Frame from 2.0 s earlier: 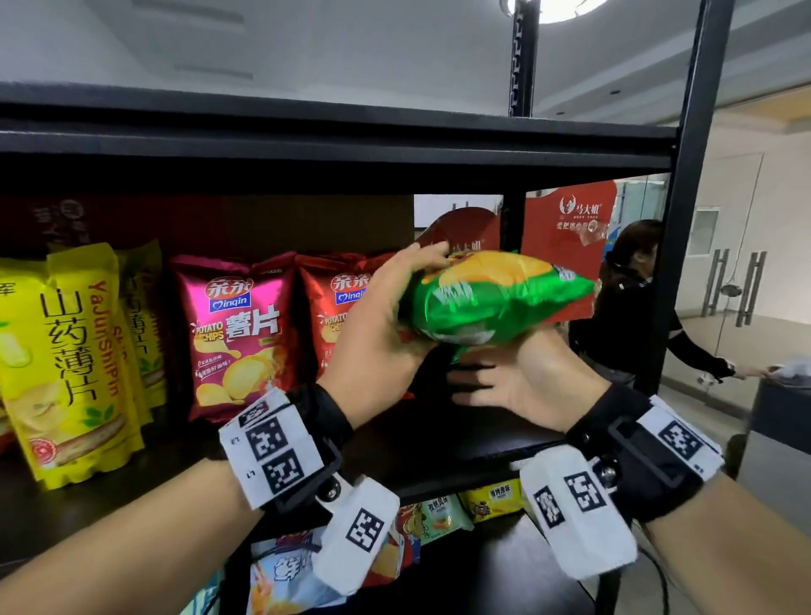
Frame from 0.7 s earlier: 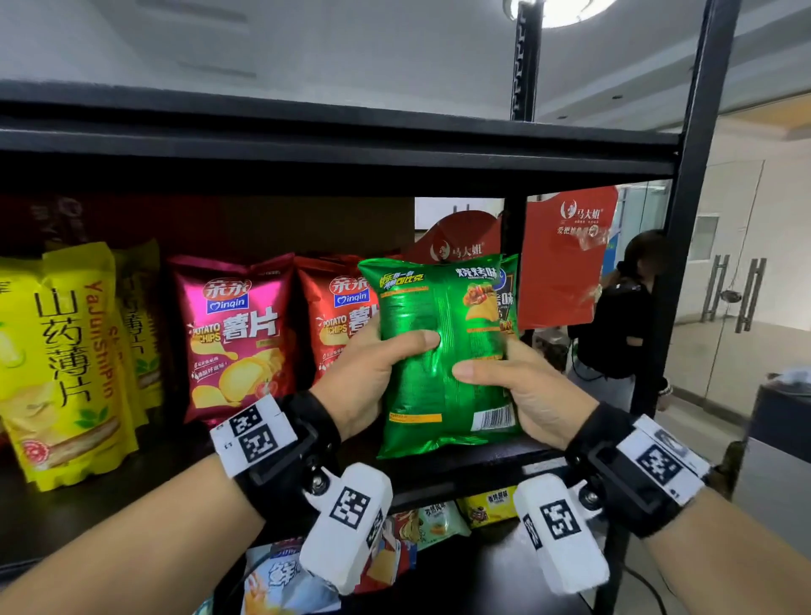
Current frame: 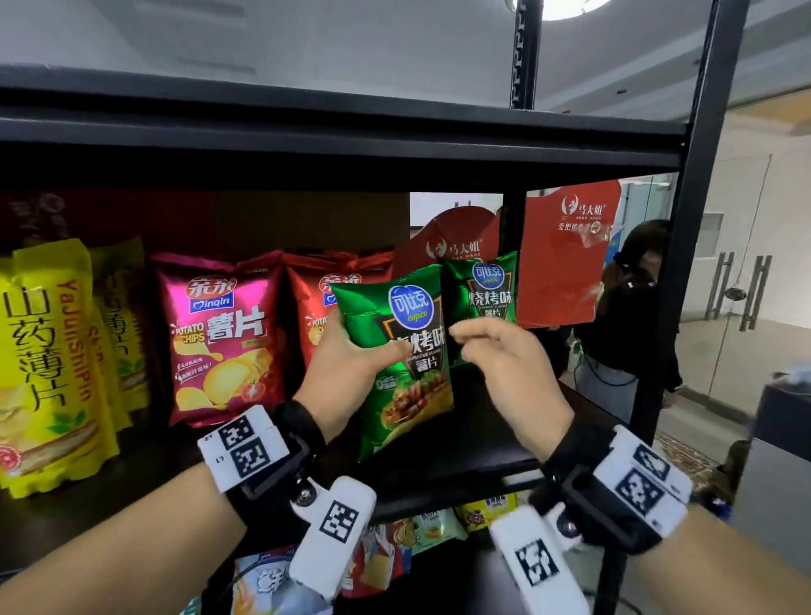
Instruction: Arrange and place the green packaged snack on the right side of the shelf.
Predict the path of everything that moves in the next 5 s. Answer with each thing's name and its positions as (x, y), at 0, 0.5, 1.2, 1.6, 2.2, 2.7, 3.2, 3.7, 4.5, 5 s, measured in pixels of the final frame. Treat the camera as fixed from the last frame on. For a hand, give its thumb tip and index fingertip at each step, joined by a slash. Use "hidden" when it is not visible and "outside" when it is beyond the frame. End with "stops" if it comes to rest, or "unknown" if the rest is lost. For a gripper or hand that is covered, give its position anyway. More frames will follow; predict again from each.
green barbecue chip bag: (487, 298) (491, 306) (521, 290) (529, 347) (422, 546) (373, 497) (378, 462) (358, 411) (359, 400) (343, 403)
left hand: (416, 352)/(385, 308) (426, 357)/(361, 308) (405, 357)/(310, 281) (475, 385)/(373, 279) (438, 457)/(397, 343) (390, 397)/(359, 323) (318, 320)/(337, 323) (344, 363)/(409, 361) (396, 442)/(314, 303) (393, 391)/(361, 300)
right hand: (458, 347)/(447, 331) (471, 313)/(502, 322) (479, 312)/(516, 311) (469, 396)/(489, 330) (439, 344)/(418, 339) (465, 298)/(465, 362) (395, 326)/(369, 353) (412, 325)/(358, 352) (365, 429)/(361, 355) (381, 353)/(388, 275)

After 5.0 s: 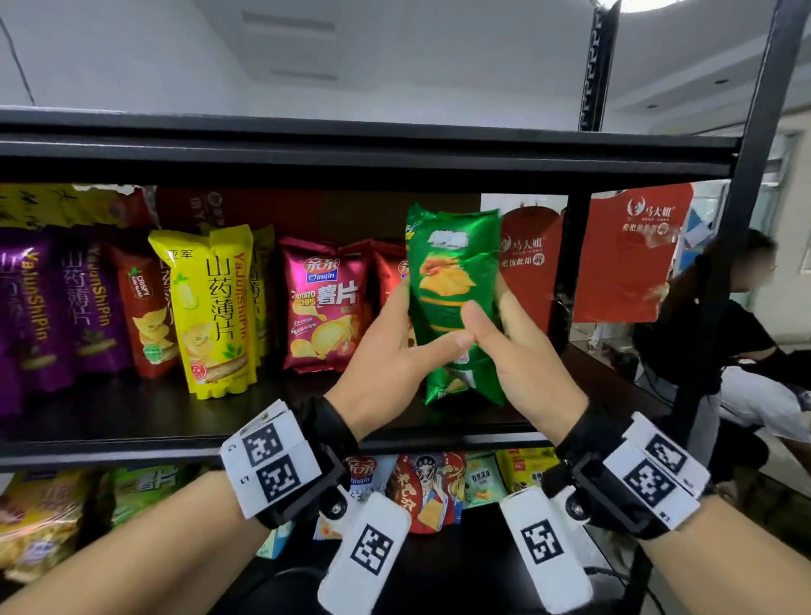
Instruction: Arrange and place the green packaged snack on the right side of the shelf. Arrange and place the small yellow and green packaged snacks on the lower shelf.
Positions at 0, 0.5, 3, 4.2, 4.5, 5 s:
green barbecue chip bag: (471, 313) (471, 313) (511, 312) (525, 353) stops
green barbecue chip bag: (455, 304) (424, 301) hidden hidden hidden hidden
left hand: (467, 333)/(446, 271) (415, 302)/(416, 275) (519, 337)/(483, 312) (519, 342)/(526, 333) (541, 440)/(553, 445) (508, 516)/(510, 499)
right hand: (463, 302)/(466, 256) (477, 298)/(464, 280) (552, 289)/(547, 292) (586, 309)/(569, 316) (572, 418)/(563, 435) (561, 492)/(551, 486)

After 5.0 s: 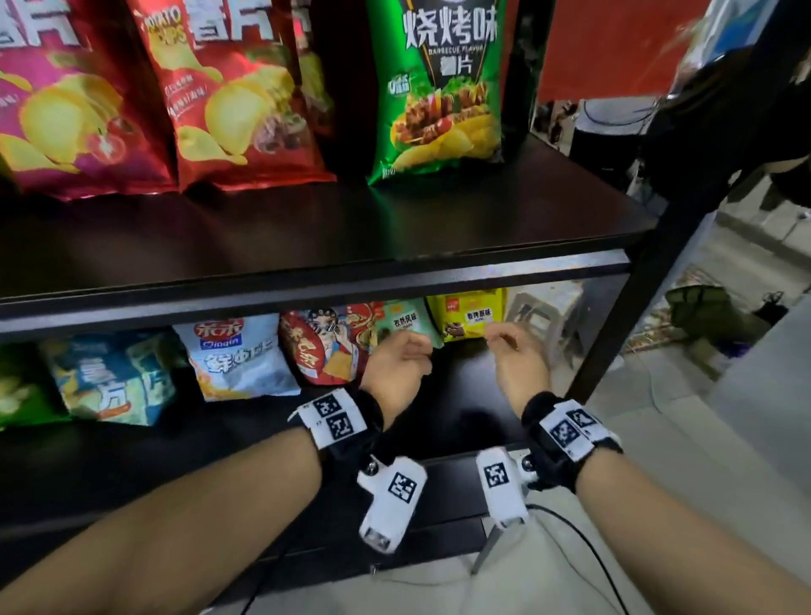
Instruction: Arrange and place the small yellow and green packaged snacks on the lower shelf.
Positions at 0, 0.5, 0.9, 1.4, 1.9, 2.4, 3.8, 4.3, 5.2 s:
small yellow snack pack: (468, 313) (470, 318) (462, 321) (450, 344) (403, 393) (404, 397) (401, 386) (410, 402) (419, 374)
left hand: (419, 369)/(427, 349) (423, 348)/(424, 333) (413, 360)/(403, 313) (371, 413)/(396, 405) (384, 391)/(380, 381) (359, 394)/(364, 404) (361, 428)/(370, 395) (376, 410)/(367, 408) (364, 352)/(358, 382)
right hand: (492, 336)/(481, 329) (471, 323)/(506, 303) (455, 331)/(480, 329) (448, 359)/(470, 350) (429, 377)/(424, 377) (438, 365)/(425, 392) (436, 420)/(430, 376) (442, 389)/(451, 409) (420, 371)/(412, 361)

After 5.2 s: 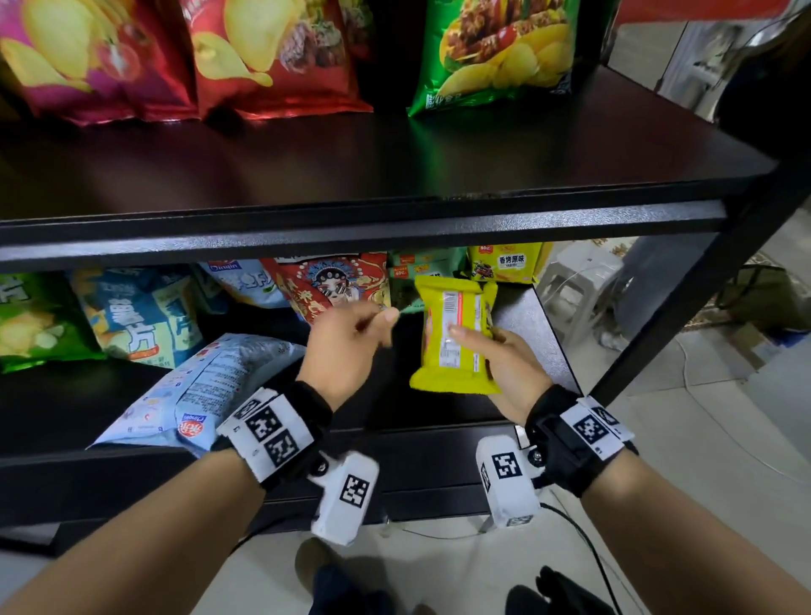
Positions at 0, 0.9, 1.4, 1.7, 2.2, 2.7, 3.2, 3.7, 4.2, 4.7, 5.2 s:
small yellow snack pack: (455, 335) (430, 350) (514, 328) (522, 326) (523, 321) (546, 339) stops
small yellow snack pack: (506, 262) (506, 262) (506, 262) (506, 262) (512, 281) (505, 295) (436, 332) (432, 328) (429, 311) (443, 312) (454, 320)
left hand: (391, 309)/(383, 340) (414, 375)/(413, 342) (438, 287)/(436, 264) (480, 256)/(486, 274) (485, 270)/(484, 282) (472, 307)/(472, 279) (392, 302)/(408, 309) (376, 303)/(406, 308) (371, 284)/(392, 294) (375, 286)/(393, 312) (449, 299)/(453, 314)
right hand: (450, 333)/(441, 323) (437, 374)/(437, 337) (504, 324)/(526, 330) (529, 332)/(552, 347) (528, 334)/(551, 345) (499, 313)/(565, 270) (482, 296)/(451, 321) (493, 294)/(452, 319) (509, 289)/(474, 311) (506, 299)/(502, 330) (463, 294)/(438, 296)

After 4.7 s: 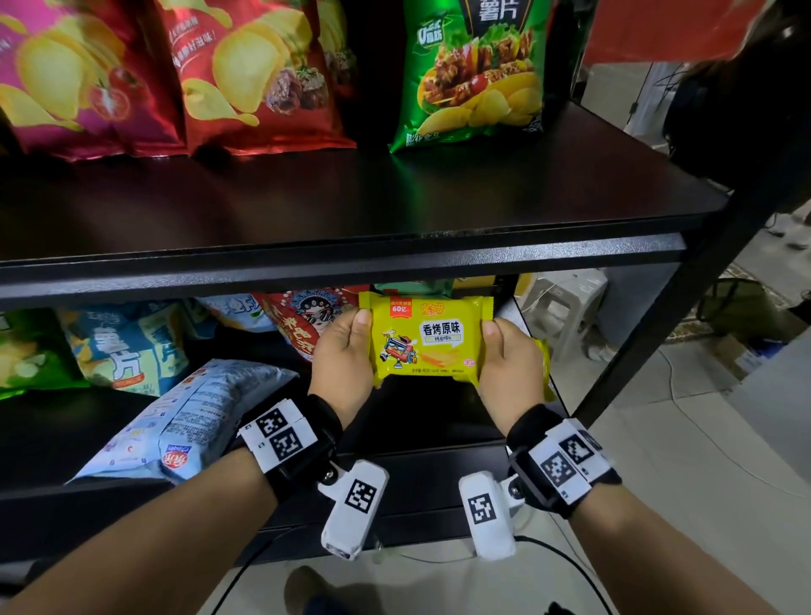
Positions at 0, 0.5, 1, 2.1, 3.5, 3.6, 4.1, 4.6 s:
small yellow snack pack: (542, 365) (542, 365) (542, 365) (542, 365) (503, 347) (502, 340) (507, 320) (488, 301)
small yellow snack pack: (427, 336) (436, 345) (446, 347) (450, 344) hidden hidden hidden hidden
left hand: (361, 310)/(379, 335) (433, 323)/(437, 337) (392, 313)/(384, 311) (449, 367)/(439, 338) unknown
right hand: (489, 320)/(485, 351) (445, 318)/(422, 319) (479, 313)/(444, 325) (475, 395)/(439, 355) (489, 369)/(522, 359) (488, 360)/(520, 350) (501, 326)/(532, 324) (506, 298)/(512, 286)

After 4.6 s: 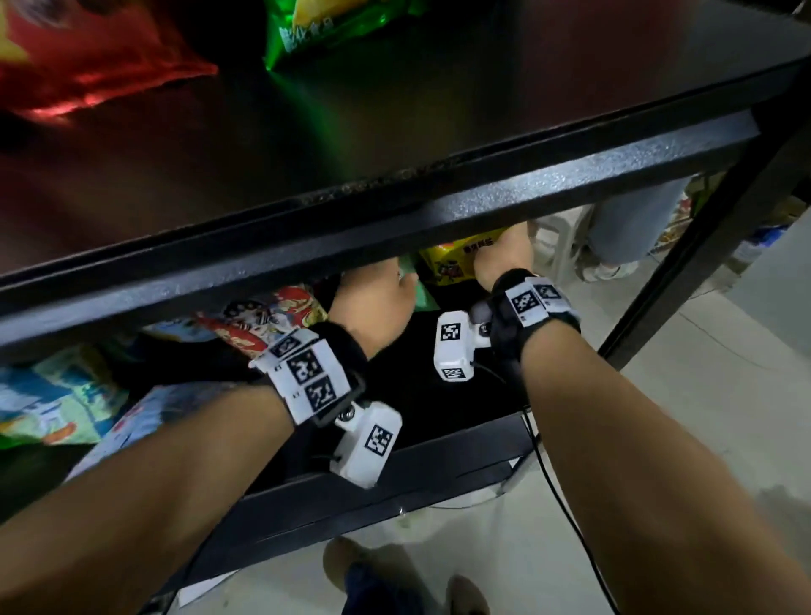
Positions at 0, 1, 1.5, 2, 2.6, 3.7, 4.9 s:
small mint-green snack pack: (418, 287) (382, 287) (386, 326) (377, 375) (367, 387) (370, 395) (371, 393)
left hand: (406, 270)/(400, 245) (354, 278)/(349, 277) (350, 305)/(338, 267) (334, 358)/(336, 377) (312, 361)/(325, 382) (338, 378)/(326, 378) (364, 392)/(350, 374)
right hand: (486, 246)/(491, 230) (390, 277)/(422, 291) (410, 320)/(432, 307) (421, 323)/(418, 344) (430, 335)/(430, 354) (431, 346)/(433, 374) (440, 315)/(397, 346)

